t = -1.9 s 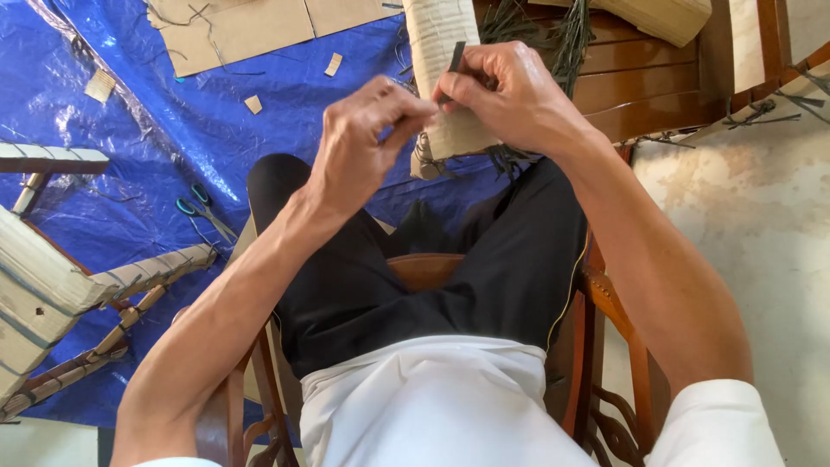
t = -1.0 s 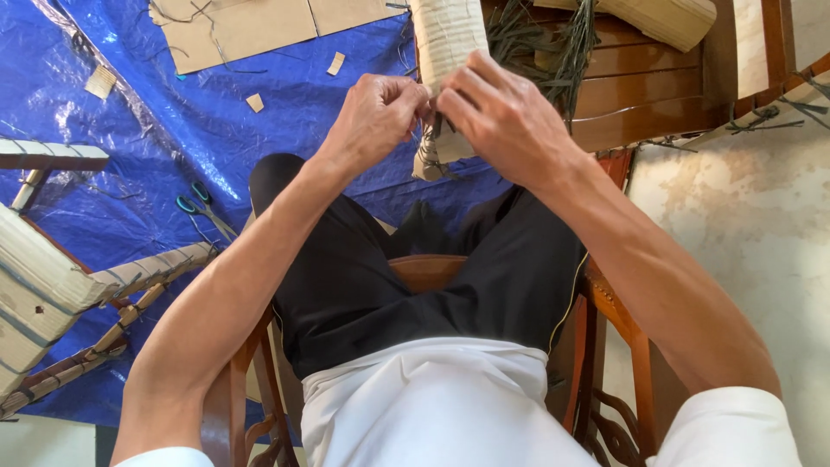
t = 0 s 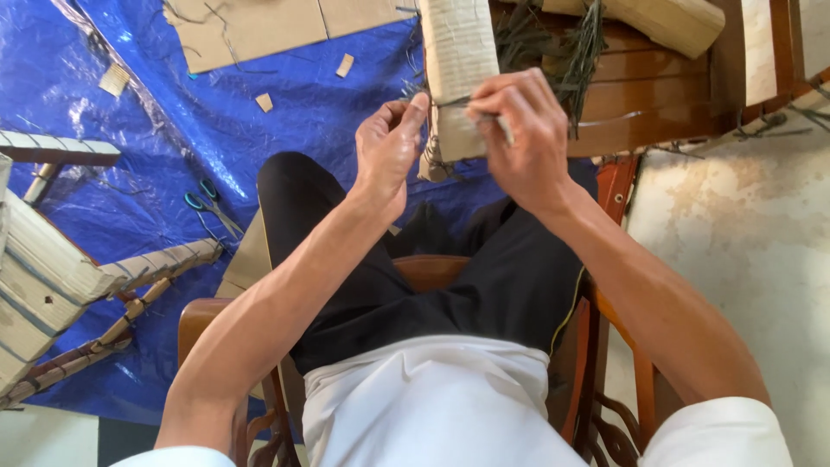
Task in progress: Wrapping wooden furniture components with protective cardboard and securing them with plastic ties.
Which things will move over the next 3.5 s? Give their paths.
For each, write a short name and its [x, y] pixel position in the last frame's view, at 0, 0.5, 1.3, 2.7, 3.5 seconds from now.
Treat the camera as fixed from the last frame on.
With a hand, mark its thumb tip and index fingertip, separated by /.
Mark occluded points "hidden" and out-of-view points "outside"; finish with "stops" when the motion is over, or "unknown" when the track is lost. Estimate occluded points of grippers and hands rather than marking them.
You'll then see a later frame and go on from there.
dark plastic tie: [454, 102] [455, 96] [450, 52] [433, 73] [461, 120]
left hand: [422, 96]/[426, 112] [459, 106]/[452, 103] [437, 56]/[442, 51] [421, 65]/[418, 59] [393, 115]/[396, 93]
right hand: [473, 106]/[481, 113] [461, 87]/[470, 86] [447, 65]/[461, 67] [447, 68]/[446, 63] [483, 110]/[485, 84]

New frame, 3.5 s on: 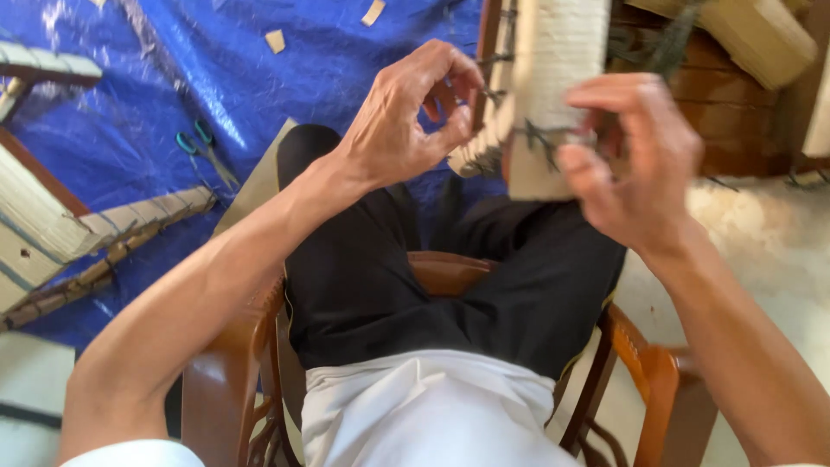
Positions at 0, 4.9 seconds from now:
right hand: [569, 135]/[577, 104] [375, 201]/[392, 198]

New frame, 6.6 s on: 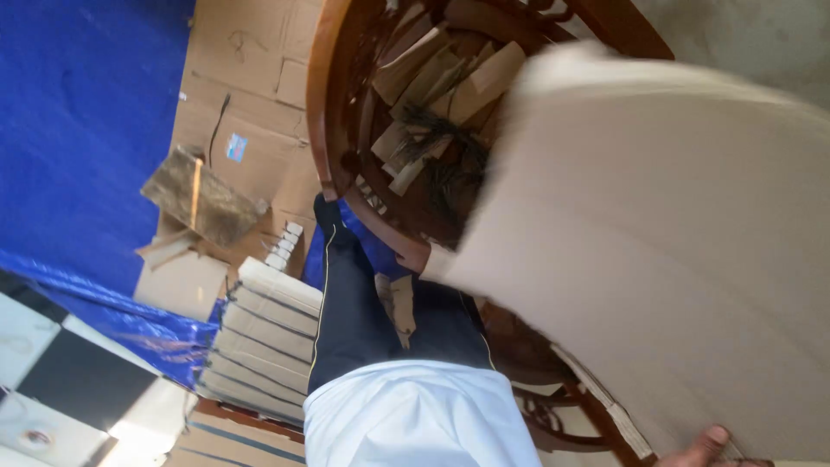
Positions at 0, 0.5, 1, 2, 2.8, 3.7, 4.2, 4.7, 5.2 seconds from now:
stack of cardboard sheets: [655, 253] hidden hidden [660, 361] stops
folded tapered cardboard strip: [169, 245] [169, 245] [187, 218] [123, 220] [13, 107] [57, 153] [152, 176] [162, 187] [174, 210]
grey-green plastic tie: hidden hidden hidden hidden hidden [38, 171] [162, 100] [157, 108] [141, 104]
thin black plastic tie: [218, 127] [218, 127] [218, 127] [218, 127] [218, 127] [218, 127] [193, 87] [208, 99] [145, 120]

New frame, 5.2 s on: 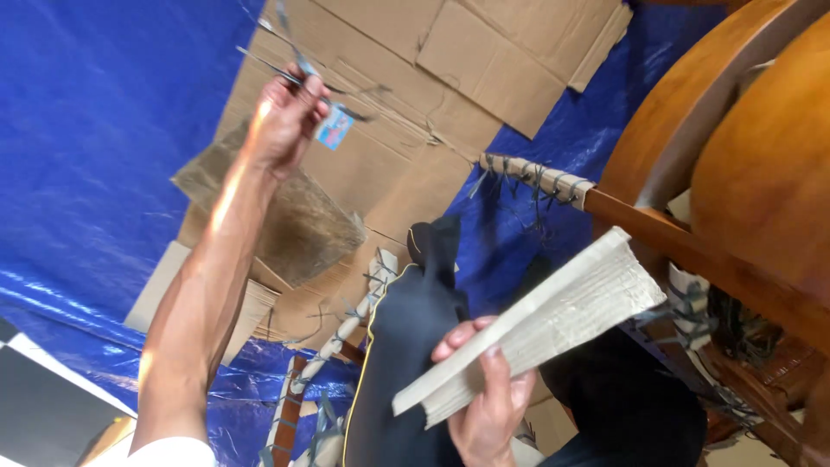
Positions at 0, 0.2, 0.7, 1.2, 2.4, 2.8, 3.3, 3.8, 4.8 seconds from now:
folded tapered cardboard strip: [538, 324] [597, 415] outside outside outside stops
grey-green plastic tie: [302, 62] [361, 135] outside outside outside [648, 405] [662, 386] [705, 357] outside
thin black plastic tie: [311, 88] [363, 187] hidden outside hidden hidden hidden hidden hidden
left hand: [319, 80]/[315, 82] [375, 166]/[375, 162] outside outside outside outside outside outside outside
right hand: [489, 348]/[481, 327] [521, 390]/[513, 360] outside outside outside [662, 406]/[663, 394] [727, 371]/[721, 357] [753, 321]/[757, 323] outside

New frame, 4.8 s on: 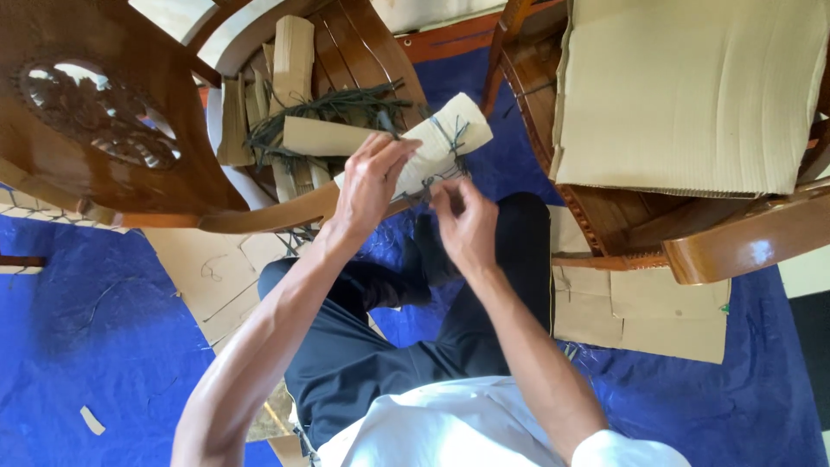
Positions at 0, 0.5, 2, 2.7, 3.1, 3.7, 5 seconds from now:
left hand: [408, 154]/[413, 140] [419, 167]/[424, 157] [417, 158]/[406, 165] [404, 142]/[399, 143] [393, 159]/[388, 162] [428, 168]/[424, 162] [415, 181]/[415, 171]
right hand: [436, 187]/[435, 188] [434, 150]/[431, 150] [422, 180]/[429, 175] [425, 198]/[431, 196] [434, 194]/[437, 194] [426, 181]/[425, 172] [424, 182]/[425, 171]

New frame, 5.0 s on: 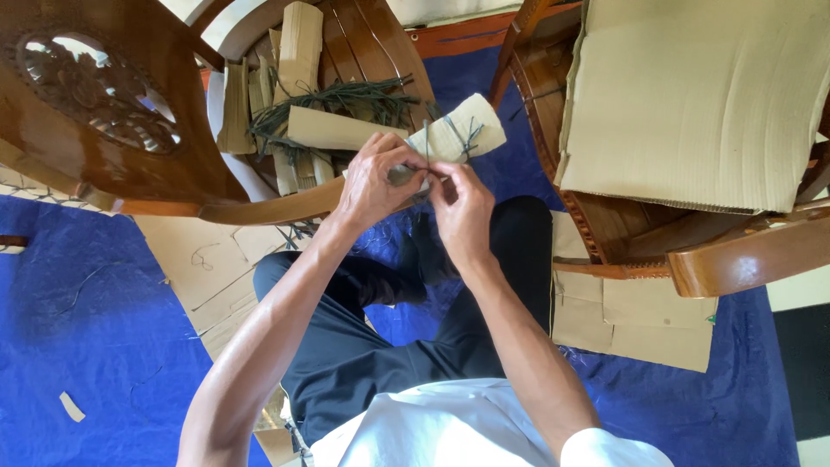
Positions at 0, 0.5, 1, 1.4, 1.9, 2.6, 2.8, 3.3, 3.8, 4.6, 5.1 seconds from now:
dark green plastic tie: hidden hidden hidden hidden hidden hidden hidden hidden hidden [299, 136] [330, 113]
left hand: [422, 177]/[422, 166] [414, 177]/[413, 164] [425, 188]/[424, 175] [418, 187]/[420, 176] [414, 190]/[411, 179] [414, 186]/[411, 173] [384, 153]/[385, 136] [288, 103]/[284, 95] [297, 135]/[272, 131] [298, 149]/[281, 139] [313, 94]/[312, 92]
right hand: [431, 178]/[433, 166] [437, 175]/[431, 177] [439, 177]/[432, 178] [430, 166]/[428, 158] [443, 159]/[449, 167] [460, 151]/[468, 149] [453, 109]/[459, 101] [394, 92]/[401, 103] [398, 92]/[406, 103] [392, 101]/[401, 112] [397, 98]/[399, 98]

